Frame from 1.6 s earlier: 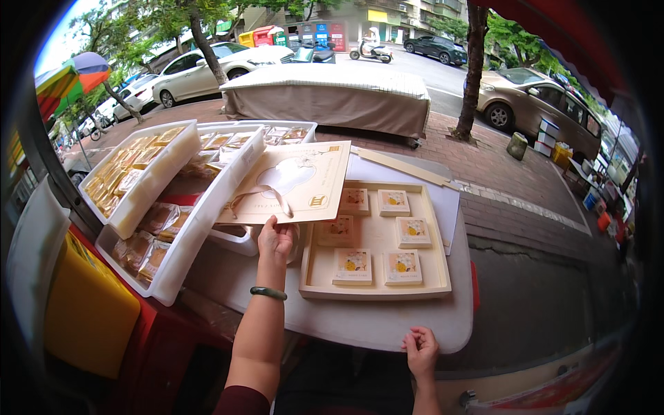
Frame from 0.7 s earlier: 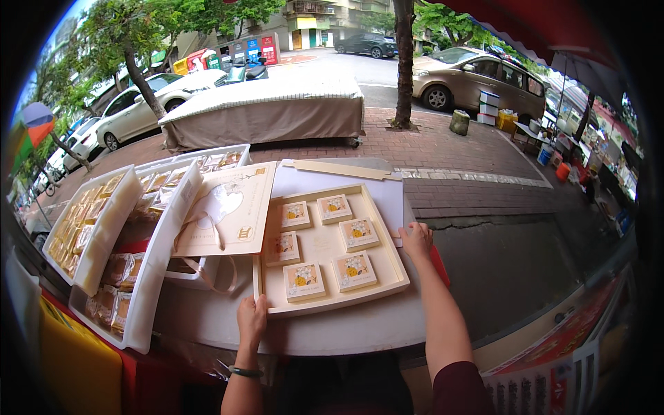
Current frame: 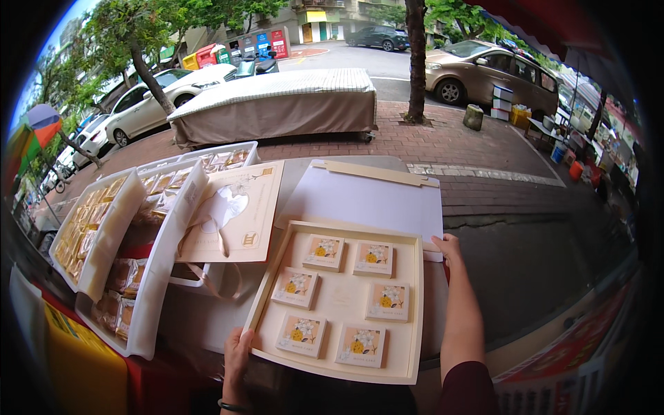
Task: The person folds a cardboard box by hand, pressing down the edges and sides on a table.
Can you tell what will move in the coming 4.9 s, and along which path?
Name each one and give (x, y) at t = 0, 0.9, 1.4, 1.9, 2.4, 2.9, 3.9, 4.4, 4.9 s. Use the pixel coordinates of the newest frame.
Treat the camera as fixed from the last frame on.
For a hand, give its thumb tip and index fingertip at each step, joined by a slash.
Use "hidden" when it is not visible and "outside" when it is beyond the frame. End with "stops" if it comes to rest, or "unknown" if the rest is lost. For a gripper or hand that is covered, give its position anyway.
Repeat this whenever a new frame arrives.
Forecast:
beige tray of six mooncake boxes: (340, 295) (333, 235) (334, 190) (335, 183) stops
flat white and beige cardboard box blank: (363, 204) (501, 192) (477, 186) (419, 267) (358, 320) (357, 320) (379, 335) (371, 277) (365, 279)
left hand: (249, 329)/(253, 333) (325, 309)/(321, 280) (325, 228)/(324, 229) (286, 264)/(308, 260) (266, 357)/(246, 332) (323, 389)/(326, 354) (358, 359)/(369, 347) (345, 344)/(356, 327) (342, 358)/(346, 350)
right hand: (430, 238)/(434, 238) (532, 261)/(533, 254) (533, 276)/(535, 265) (511, 318)/(512, 303) (466, 330)/(473, 315) (415, 376)/(418, 343) (515, 351)/(528, 332) (444, 335)/(431, 324) (393, 360)/(390, 348)

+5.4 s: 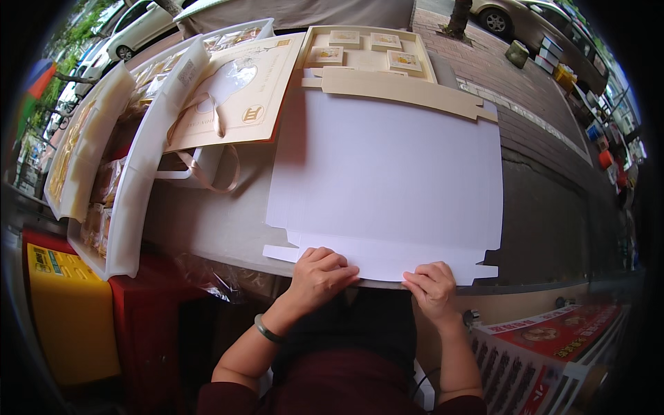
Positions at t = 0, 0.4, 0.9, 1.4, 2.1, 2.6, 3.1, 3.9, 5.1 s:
left hand: (354, 277)/(354, 270) (355, 272)/(351, 267) (359, 261)/(345, 249) (248, 237)/(258, 218) (331, 315)/(338, 296) (356, 304)/(364, 266) (358, 295)/(365, 259) (365, 285)/(379, 263) (353, 287)/(373, 264)
right hand: (403, 282)/(408, 276) (405, 277)/(409, 275) (404, 268)/(411, 266) (406, 271)/(412, 267) (406, 273)/(409, 270) (407, 268)/(410, 269) (406, 265)/(415, 262) (403, 254)/(410, 245) (437, 293)/(472, 263)

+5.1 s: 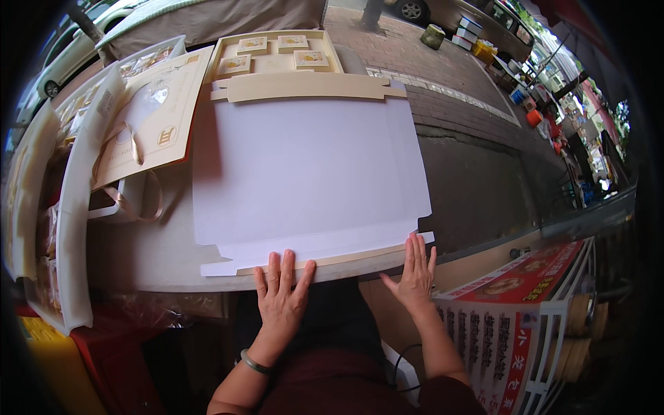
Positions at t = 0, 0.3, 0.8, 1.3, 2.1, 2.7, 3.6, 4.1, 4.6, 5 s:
flat white and beige cardboard box blank: (309, 170) (303, 170) (306, 169) (307, 172) (300, 172) (298, 167) (290, 178) (292, 179) (293, 185) (296, 183)
left hand: (297, 288)/(310, 261) (318, 303)/(319, 274) (311, 287)/(311, 259) (286, 298)/(290, 265) (302, 299)/(299, 264) (281, 294)/(259, 257) (238, 292)/(222, 263) (289, 288)/(290, 268) (292, 283)/(298, 275) (266, 279)/(275, 268)
right hand: (383, 275)/(409, 238) (364, 285)/(397, 240) (321, 292)/(318, 261) (375, 279)/(387, 249) (344, 287)/(352, 253) (362, 282)/(369, 248) (377, 277)/(385, 252) (309, 284)/(303, 272) (312, 281)/(307, 273) (344, 265)/(343, 261)

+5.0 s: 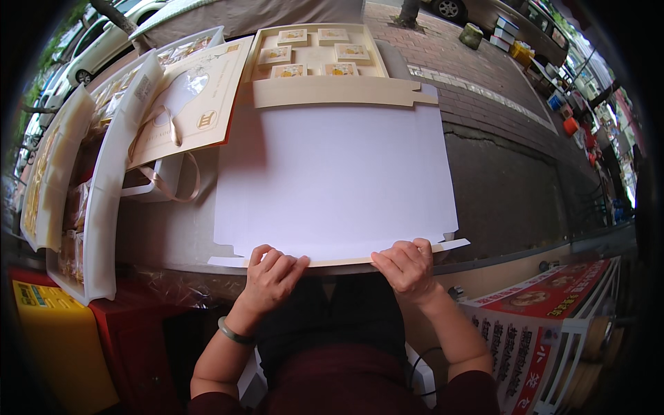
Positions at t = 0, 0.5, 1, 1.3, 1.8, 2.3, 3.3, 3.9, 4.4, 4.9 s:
left hand: (297, 267)/(307, 256) (270, 268)/(284, 257) (276, 283)/(276, 268) (318, 267)/(325, 254) (314, 264)/(322, 253) (324, 259)/(331, 246) (280, 262)/(291, 252) (264, 266)/(271, 254) (257, 259)/(256, 239) (302, 276)/(310, 261)
right hand: (377, 259)/(377, 254) (439, 256)/(435, 246) (421, 270)/(431, 256) (349, 264)/(341, 253) (350, 258)/(342, 249) (344, 253)/(341, 246) (404, 254)/(398, 243) (433, 251)/(432, 244) (424, 256)/(433, 233) (377, 271)/(372, 261)

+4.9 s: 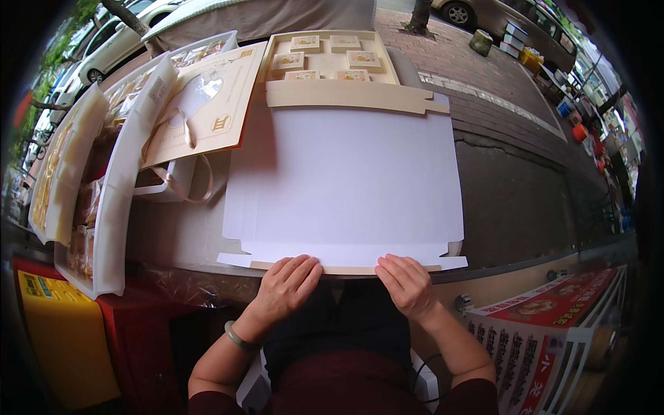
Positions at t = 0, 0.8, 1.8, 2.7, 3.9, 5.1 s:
left hand: (311, 279)/(319, 265) (312, 256)/(316, 251) (320, 244)/(305, 245) (337, 287)/(318, 244) (335, 292)/(323, 247) (302, 276)/(307, 266)
right hand: (385, 276)/(380, 265) (381, 254)/(386, 253) (378, 245)/(388, 248) (353, 294)/(357, 255) (369, 286)/(375, 247) (378, 279)/(379, 264)

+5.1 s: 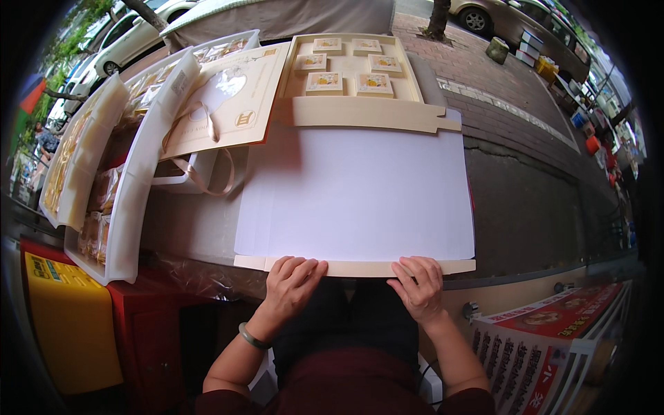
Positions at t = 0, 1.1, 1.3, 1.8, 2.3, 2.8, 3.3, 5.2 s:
left hand: (318, 274)/(323, 263) (325, 269)/(330, 263) (321, 278)/(328, 269) (319, 265)/(327, 255) (333, 262)/(336, 253) (336, 273)/(340, 267) (331, 274)/(339, 266) (338, 286)/(334, 252)
right hand: (392, 280)/(394, 265) (385, 268)/(386, 264) (387, 274)/(386, 271) (389, 258)/(385, 256) (381, 259)/(379, 251) (374, 267)/(376, 264) (374, 269)/(376, 265) (382, 284)/(404, 248)

